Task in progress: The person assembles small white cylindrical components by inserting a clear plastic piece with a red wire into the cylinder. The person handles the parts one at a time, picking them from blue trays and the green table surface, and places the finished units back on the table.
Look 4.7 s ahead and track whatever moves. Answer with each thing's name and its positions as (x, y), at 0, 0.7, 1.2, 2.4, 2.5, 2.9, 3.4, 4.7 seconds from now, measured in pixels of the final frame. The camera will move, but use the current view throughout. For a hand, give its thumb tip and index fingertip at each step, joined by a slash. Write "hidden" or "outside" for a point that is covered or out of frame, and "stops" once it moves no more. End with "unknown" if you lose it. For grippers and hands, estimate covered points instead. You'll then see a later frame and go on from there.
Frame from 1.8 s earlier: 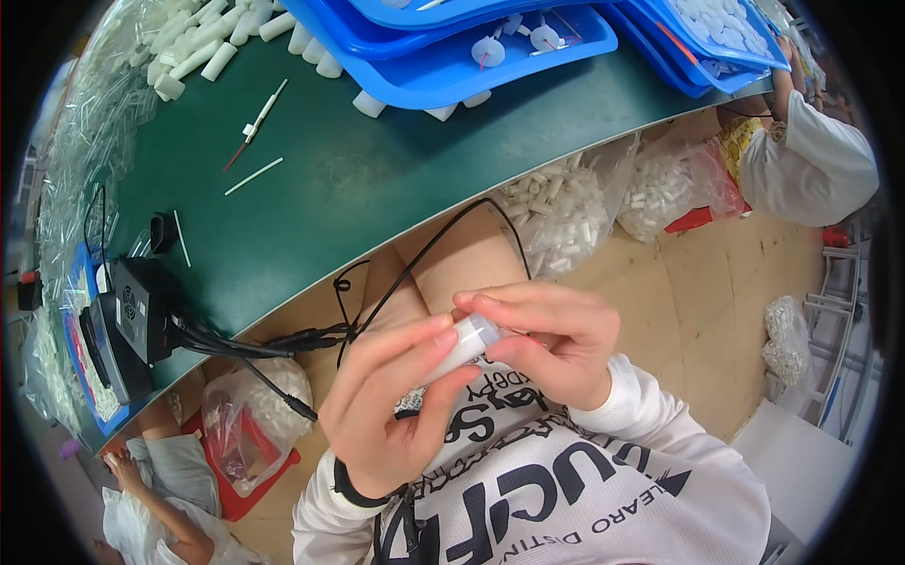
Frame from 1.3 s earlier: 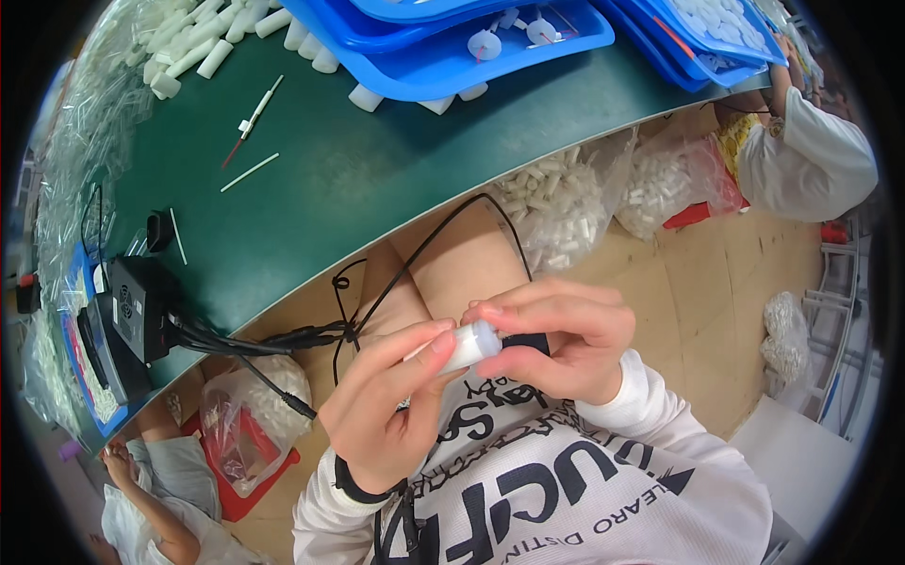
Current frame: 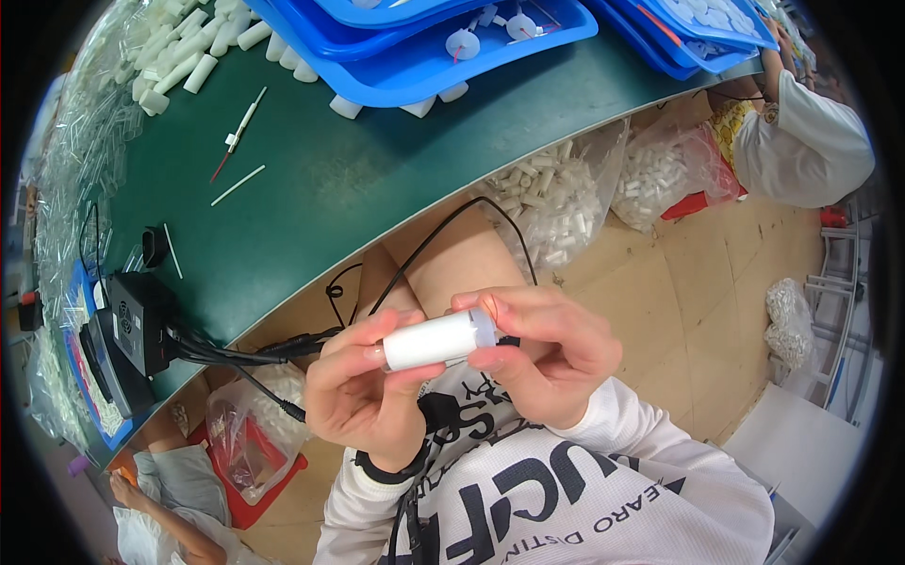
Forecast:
assembled white cylinder with cap: (438, 340) (445, 278) (537, 202) hidden hidden hidden hidden hidden
white foam cylinder: hidden hidden hidden (165, 84) (122, 111) (125, 284) (383, 311) (408, 323)
plastic cap with stem and red wire: hidden hidden outside outside outside outside (610, 348) (516, 288)
left hand: (436, 356)/(369, 348) (439, 298)/(411, 298) (453, 348)/(411, 274) (169, 89)/(155, 87) (129, 107)/(114, 107) (115, 316)/(89, 251) (367, 345)/(327, 277) (418, 338)/(379, 298)
right hand: (463, 357)/(483, 313) (471, 285)/(489, 243) (562, 203)/(561, 187) (686, 149)/(682, 131) outside outside (618, 385)/(582, 322) (523, 301)/(511, 271)

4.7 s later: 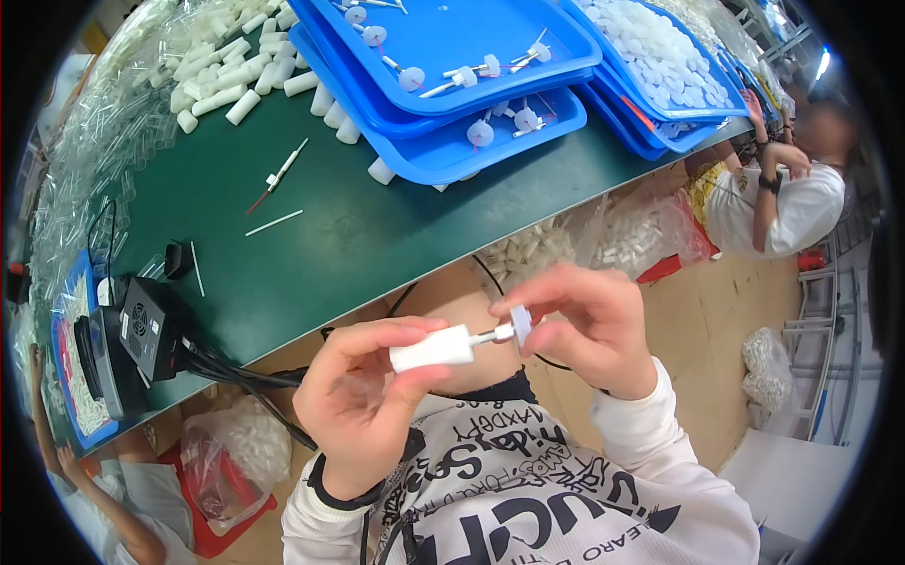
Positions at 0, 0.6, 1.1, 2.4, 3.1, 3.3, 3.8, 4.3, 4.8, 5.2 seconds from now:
white foam cylinder: (431, 350) (452, 366) (491, 325) (459, 345) (457, 389) (458, 381) (443, 367) (437, 378) (422, 340) (426, 335)
plastic cap with stem and red wire: (515, 328) (492, 363) (542, 312) (492, 335) (483, 386) (478, 379) (456, 341) (452, 364) (412, 316) (414, 319)
clear plastic tube: hidden hidden (406, 342) (436, 354) (452, 391) (455, 383) (442, 371) (435, 380) (425, 346) (427, 338)
left hand: (437, 364)/(412, 328) (461, 379)/(431, 352) (427, 349)/(407, 312) (449, 363)/(440, 326) (458, 400)/(448, 366) (455, 392)/(448, 363) (442, 370)/(462, 359) (440, 386)/(451, 349) (406, 326)/(434, 320) (403, 328)/(439, 315)
right hand: (520, 336)/(512, 314) (490, 380)/(477, 331) (511, 331)/(517, 302) (501, 352)/(485, 312) (490, 399)/(484, 364) (488, 395)/(484, 358) (459, 359)/(459, 322) (462, 378)/(458, 362) (483, 318)/(479, 300) (426, 348)/(415, 346)

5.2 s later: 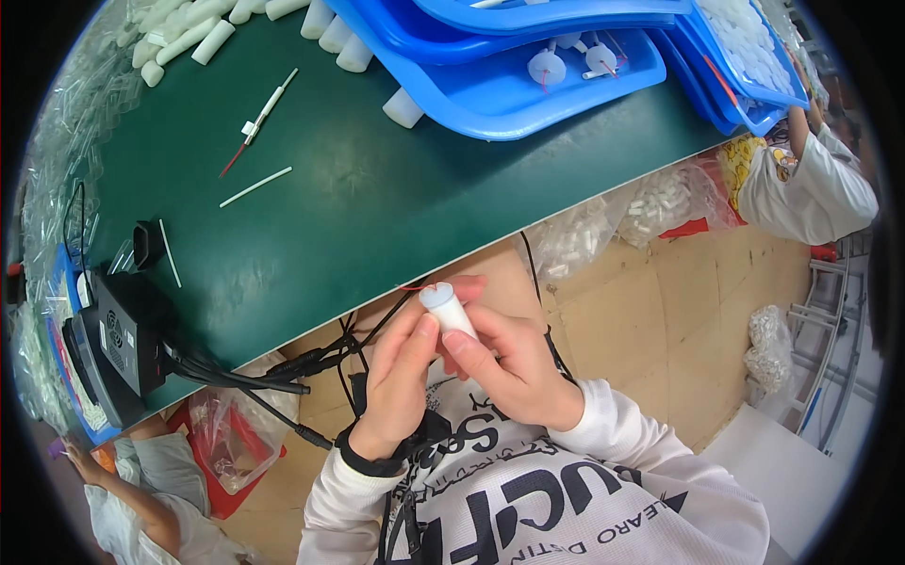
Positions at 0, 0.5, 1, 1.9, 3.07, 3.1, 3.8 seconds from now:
white foam cylinder: (452, 319) (452, 314) (446, 316) (442, 310) (437, 303) (440, 307) (447, 336)
plastic cap with stem and red wire: (437, 295) (443, 287) (441, 292) (430, 286) (426, 282) (429, 288) (435, 317)
clear plastic tube: (454, 323) (452, 317) (446, 319) (442, 313) (438, 306) (441, 310) (448, 339)
left hand: (427, 315)/(468, 291) (420, 298)/(466, 291) (409, 297)/(466, 300) (410, 300)/(455, 292) (410, 300)/(452, 290) (410, 300)/(452, 291) (416, 322)/(451, 295)
right hand: (454, 338)/(438, 329) (436, 331)/(434, 317) (431, 335)/(424, 316) (427, 324)/(423, 327) (433, 326)/(414, 331) (432, 326)/(413, 331) (430, 358)/(428, 331)

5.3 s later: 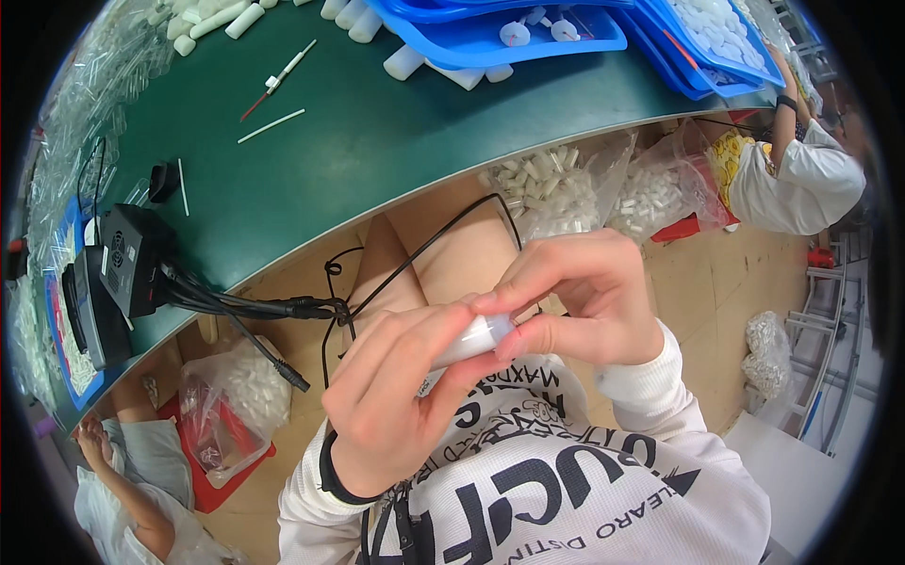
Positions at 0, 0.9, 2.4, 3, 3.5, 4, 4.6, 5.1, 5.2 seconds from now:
white foam cylinder: (245, 20) (245, 20) (233, 12) (301, 253) (488, 232) (501, 257) (516, 284) (521, 296) (532, 284)
plastic cap with stem and red wire: hidden hidden hidden hidden (705, 164) (622, 231) (586, 279) (572, 285) (576, 275)
clear plastic tube: hidden hidden hidden hidden (411, 259) (424, 272) (440, 288) (460, 285) (463, 284)
left hand: (471, 352)/(457, 312) (432, 410)/(428, 301) (236, 40)/(221, 32) (343, 326)/(212, 285) (480, 276)/(402, 261) (481, 282)/(452, 318) (509, 312)/(436, 293) (524, 320)/(483, 316) (519, 312)/(483, 291)
right hand: (504, 344)/(492, 306) (551, 176)/(556, 168) outside outside (673, 185)/(703, 123) (595, 253)/(628, 202) (609, 317)/(637, 235) (561, 318)/(571, 266) (542, 299)/(552, 249)

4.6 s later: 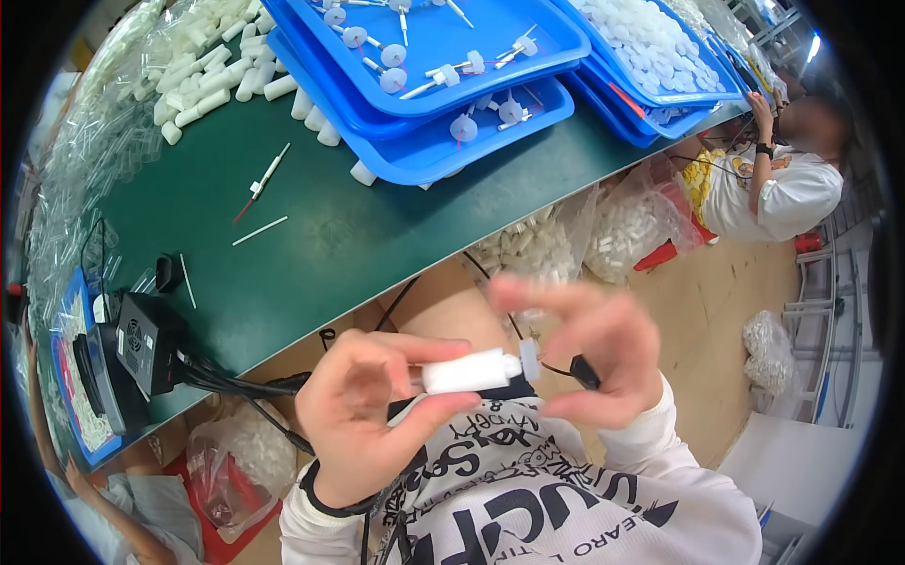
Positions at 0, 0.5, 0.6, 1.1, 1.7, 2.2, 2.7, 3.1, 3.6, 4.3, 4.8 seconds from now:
white foam cylinder: (465, 373) (474, 380) (485, 367) (517, 339) (487, 352) (481, 350) (450, 378) (455, 373) (455, 376) (443, 388) (447, 402)
plastic cap with stem and red wire: (527, 360) (517, 365) (523, 354) (559, 328) (535, 333) (519, 336) (477, 363) (467, 362) (465, 350) (467, 359) (477, 382)
clear plastic tube: (407, 379) (426, 371) (429, 370) (444, 364) (450, 360) (447, 361) (443, 379) (452, 372) (453, 374) (438, 388) (440, 398)
left hand: (466, 391)/(403, 385) (481, 395)/(442, 399) (478, 387)/(443, 378) (468, 374)/(453, 350) (459, 376)/(454, 337) (458, 374)/(450, 340) (456, 389)/(445, 347) (455, 377)/(448, 341) (440, 364)/(474, 365) (458, 392)/(462, 369) (464, 409)/(456, 369)
right hand: (545, 392)/(561, 327) (511, 391)/(514, 350) (496, 376)/(498, 336) (517, 359)/(524, 335) (502, 360)/(515, 349) (526, 338)/(531, 299) (487, 377)/(480, 343) (475, 363)/(463, 342) (499, 371)/(512, 327) (471, 376)/(471, 343) (479, 401)/(477, 362)

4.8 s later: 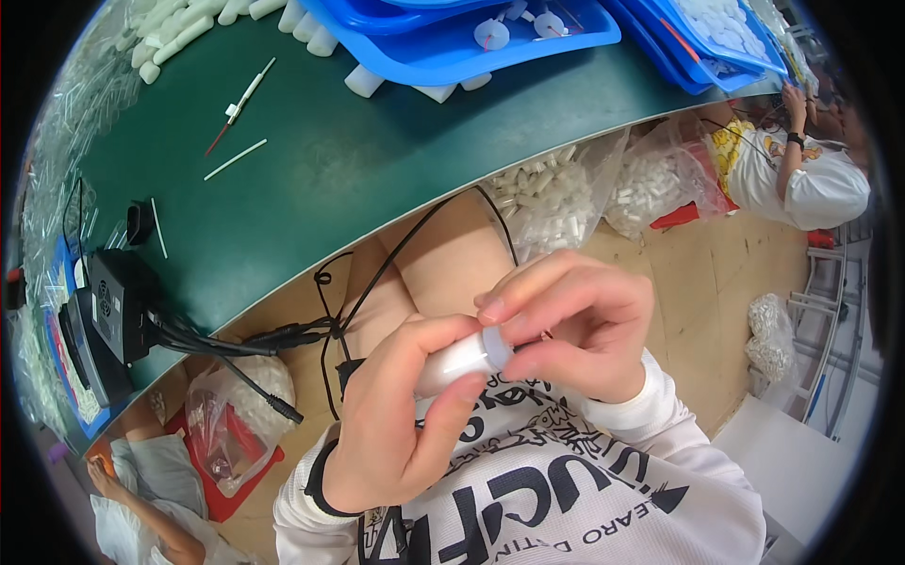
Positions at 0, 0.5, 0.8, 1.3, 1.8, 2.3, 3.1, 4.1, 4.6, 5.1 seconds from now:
white foam cylinder: (455, 363) (462, 381) (456, 367) (461, 360) (455, 362) (449, 365) (421, 301) (426, 295) (434, 282) (427, 269)
plastic cap with stem and red wire: (496, 347) (499, 369) (495, 354) (494, 338) (489, 344) (485, 349) (412, 270) (418, 280) (420, 262) (422, 249)
clear plastic tube: (450, 366) (457, 384) (451, 370) (455, 363) (450, 365) (445, 367) (422, 305) (427, 298) (435, 285) (429, 274)
left hand: (478, 380)/(471, 329) (481, 397)/(476, 348) (478, 388)/(465, 331) (470, 363)/(465, 316) (479, 380)/(494, 348) (472, 374)/(456, 327) (418, 294)/(421, 266) (400, 283)/(408, 264) (398, 277)/(421, 250) (423, 271)/(418, 260)
right hand: (499, 372)/(501, 325) (504, 395)/(503, 368) (502, 379)/(502, 322) (486, 382)/(499, 326) (488, 429)/(489, 396) (492, 383)/(481, 316) (465, 296)/(464, 221) (423, 311)/(405, 321) (423, 298)/(428, 314) (454, 265)/(420, 328)

